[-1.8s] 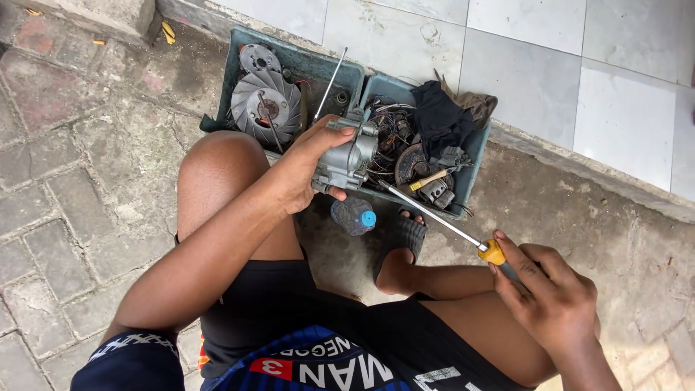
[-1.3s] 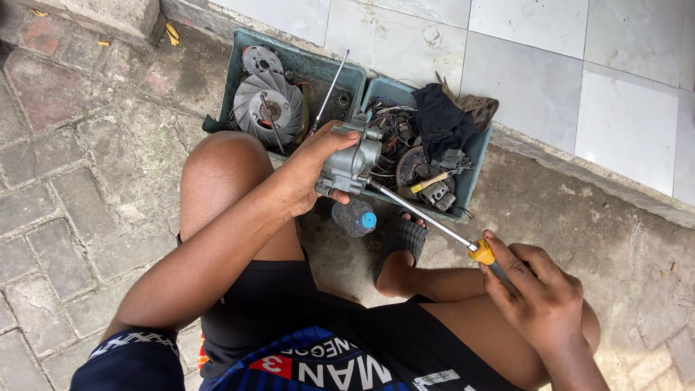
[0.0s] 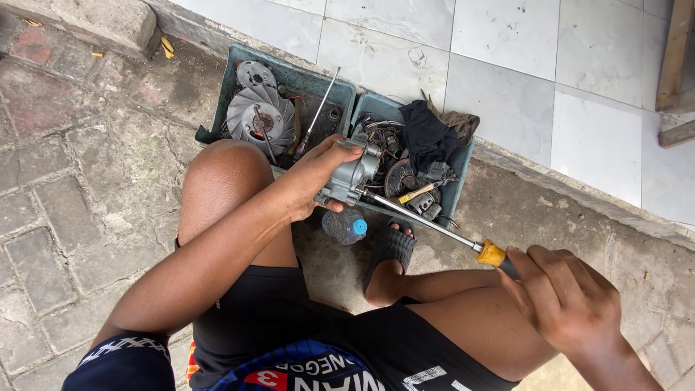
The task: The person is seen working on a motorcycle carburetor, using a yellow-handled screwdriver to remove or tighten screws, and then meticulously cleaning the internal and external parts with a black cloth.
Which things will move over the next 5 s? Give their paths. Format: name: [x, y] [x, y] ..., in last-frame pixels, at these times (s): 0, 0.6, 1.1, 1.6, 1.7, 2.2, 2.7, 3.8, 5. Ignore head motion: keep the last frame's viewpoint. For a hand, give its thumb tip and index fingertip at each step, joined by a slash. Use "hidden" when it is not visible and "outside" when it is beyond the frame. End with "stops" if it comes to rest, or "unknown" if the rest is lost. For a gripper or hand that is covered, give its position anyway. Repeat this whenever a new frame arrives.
gray metal carburetor: [350, 172] [351, 162] [346, 108] [354, 98] [354, 97] [352, 98] [347, 99] [324, 89] [321, 86]
yellow and black screwdriver: [481, 250] [456, 243] [490, 185] [499, 156] [496, 156] [489, 157] [486, 163] [455, 133] [459, 139]
left hand: [357, 149]/[355, 157] [360, 142]/[356, 140] [353, 86]/[344, 86] [357, 75]/[350, 78] [356, 75]/[350, 78] [351, 76]/[344, 82] [345, 75]/[341, 76] [327, 57]/[312, 57] [319, 54]/[316, 61]
right hand: [499, 273]/[514, 256] [469, 266]/[490, 244] [537, 224]/[567, 197] [574, 184]/[588, 152] [587, 169]/[572, 156] [562, 174]/[547, 158] [531, 197]/[586, 162] [525, 145]/[509, 134] [515, 165]/[534, 141]

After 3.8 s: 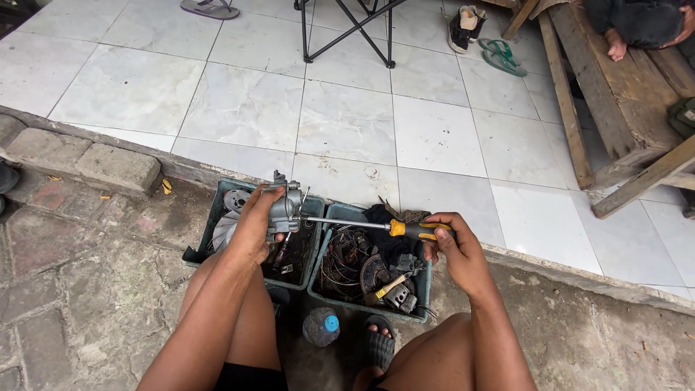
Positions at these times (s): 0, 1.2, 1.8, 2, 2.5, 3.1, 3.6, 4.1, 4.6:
yellow and black screwdriver: [390, 227] [390, 231] [390, 232] [392, 233] [392, 236] [393, 235] [395, 233] [389, 235] [387, 263]
left hand: [282, 187]/[275, 187] [275, 186]/[276, 190] [275, 190]/[274, 191] [281, 191]/[281, 194] [276, 187]/[276, 186] [279, 188]/[272, 183] [282, 190]/[270, 185] [277, 188]/[284, 192] [277, 197]/[280, 205]
right hand: [442, 230]/[429, 223] [436, 246]/[442, 226] [435, 248]/[452, 224] [444, 245]/[457, 216] [455, 240]/[454, 231] [446, 242]/[454, 235] [432, 248]/[438, 228] [422, 253]/[433, 235] [419, 271]/[420, 259]

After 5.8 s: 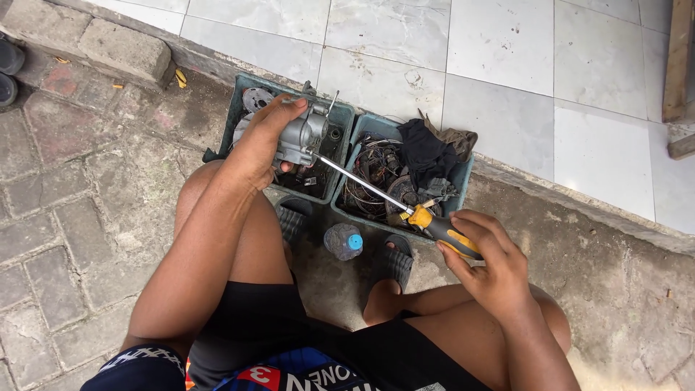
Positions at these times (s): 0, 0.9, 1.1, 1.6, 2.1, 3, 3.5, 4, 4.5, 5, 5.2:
gray metal carburetor: [303, 133] [311, 134] [312, 129] [317, 138] [315, 138] [310, 133] [304, 129] [305, 138] [307, 133] [317, 138] [302, 131]
yellow and black screwdriver: [412, 212] [416, 207] [423, 197] [426, 205] [422, 211] [417, 212] [411, 210] [409, 218] [420, 204] [409, 224] [402, 211]
left hand: [305, 100]/[306, 112] [314, 103]/[312, 117] [313, 98]/[314, 112] [317, 106]/[318, 118] [317, 106]/[313, 117] [311, 103]/[309, 113] [307, 97]/[307, 110] [306, 113]/[300, 117] [308, 104]/[307, 110] [315, 113]/[309, 117] [305, 103]/[301, 107]
right hand: [441, 243]/[452, 222] [447, 231]/[461, 212] [456, 219]/[463, 198] [451, 224]/[471, 207] [446, 232]/[446, 213] [443, 234]/[443, 211] [444, 229]/[452, 218] [447, 230]/[436, 236] [457, 229]/[465, 217] [446, 230]/[417, 251] [434, 252]/[441, 221]

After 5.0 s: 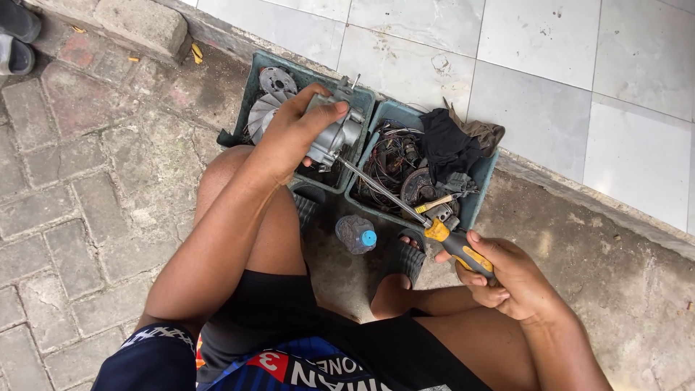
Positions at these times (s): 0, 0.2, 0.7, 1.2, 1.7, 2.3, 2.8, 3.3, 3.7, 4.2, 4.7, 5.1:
gray metal carburetor: [337, 133] [321, 124] [328, 125] [330, 122] [333, 133] [321, 121] [322, 126] [330, 119] [340, 134] [339, 134] [326, 122] [326, 128]
yellow and black screwdriver: [429, 225] [422, 210] [445, 205] [442, 202] [441, 228] [439, 204] [443, 210] [440, 199] [456, 218] [441, 220] [439, 209] [448, 213]
left hand: [336, 105]/[328, 108] [326, 94]/[321, 97] [331, 92]/[329, 89] [334, 89]/[329, 103] [336, 98]/[333, 108] [324, 93]/[319, 97] [320, 98]/[322, 101] [338, 92]/[331, 95] [345, 97]/[352, 109] [338, 108]/[337, 115] [327, 85]/[328, 97] [328, 93]/[330, 100]
right hand: [469, 235]/[435, 253] [454, 256]/[464, 223] [481, 242]/[506, 221] [475, 239]/[501, 211] [473, 261]/[490, 237] [481, 236]/[506, 222] [482, 241]/[497, 221] [470, 231]/[491, 201] [488, 231]/[478, 229] [462, 244]/[458, 224] [469, 235]/[493, 222] [476, 247]/[505, 224]

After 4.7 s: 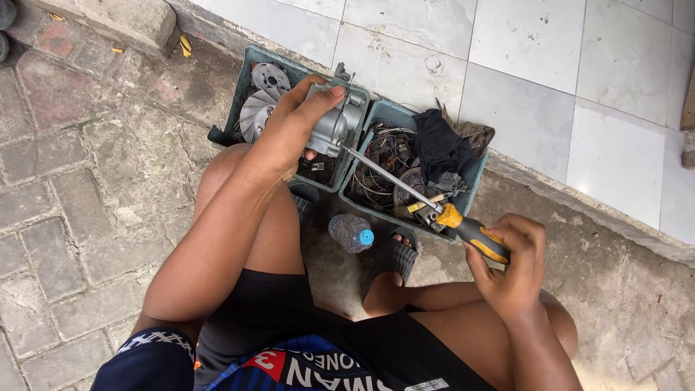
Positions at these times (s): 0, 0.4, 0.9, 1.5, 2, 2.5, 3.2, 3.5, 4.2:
gray metal carburetor: [336, 122] [334, 127] [334, 121] [336, 126] [346, 133] [332, 118] [334, 135] [342, 139] [346, 138]
yellow and black screwdriver: [441, 211] [450, 215] [425, 213] [447, 214] [449, 219] [444, 201] [443, 225] [452, 223] [461, 212]
left hand: [340, 86]/[338, 97] [339, 93]/[338, 100] [338, 89]/[341, 98] [340, 93]/[335, 107] [354, 110]/[346, 111] [337, 84]/[334, 98] [339, 103]/[332, 92] [347, 111]/[341, 114] [352, 111]/[352, 119]
right hand: [470, 237]/[494, 224] [477, 248]/[505, 226] [464, 232]/[455, 233] [483, 250]/[500, 229] [481, 247]/[487, 234] [484, 239]/[501, 221] [471, 249]/[475, 240] [476, 254]/[487, 233] [488, 238]/[500, 208]

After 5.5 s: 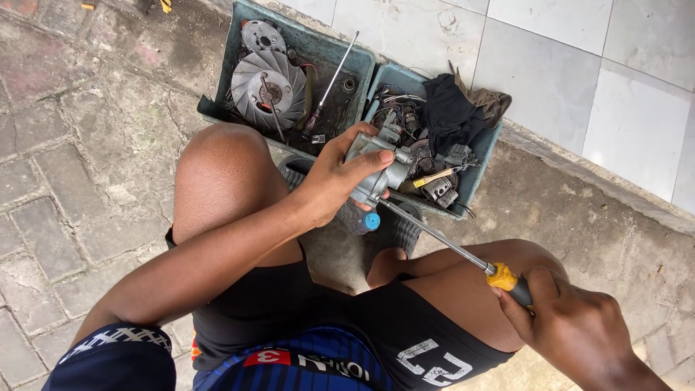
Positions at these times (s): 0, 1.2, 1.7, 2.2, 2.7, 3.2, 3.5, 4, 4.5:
gray metal carburetor: [378, 171] [372, 165] [375, 175] [358, 125] [371, 158] [368, 160] [370, 164] [374, 171] [375, 167]
yellow and black screwdriver: [492, 270] [518, 270] [507, 261] [502, 217] [501, 259] [503, 264] [513, 272] [509, 288] [513, 281]
left hand: [390, 152]/[384, 149] [382, 129]/[386, 142] [386, 150]/[386, 150] [367, 98]/[361, 99] [379, 125]/[380, 129] [373, 127]/[375, 134] [368, 124]/[383, 140] [370, 138]/[394, 134] [381, 138]/[381, 138]
right hand: [502, 296]/[540, 296] [588, 283]/[564, 273] [514, 282]/[557, 285] [504, 243]/[518, 229] [517, 279]/[527, 252] [520, 287]/[530, 254] [526, 293]/[537, 265] [524, 312]/[533, 280] [559, 316]/[538, 277]

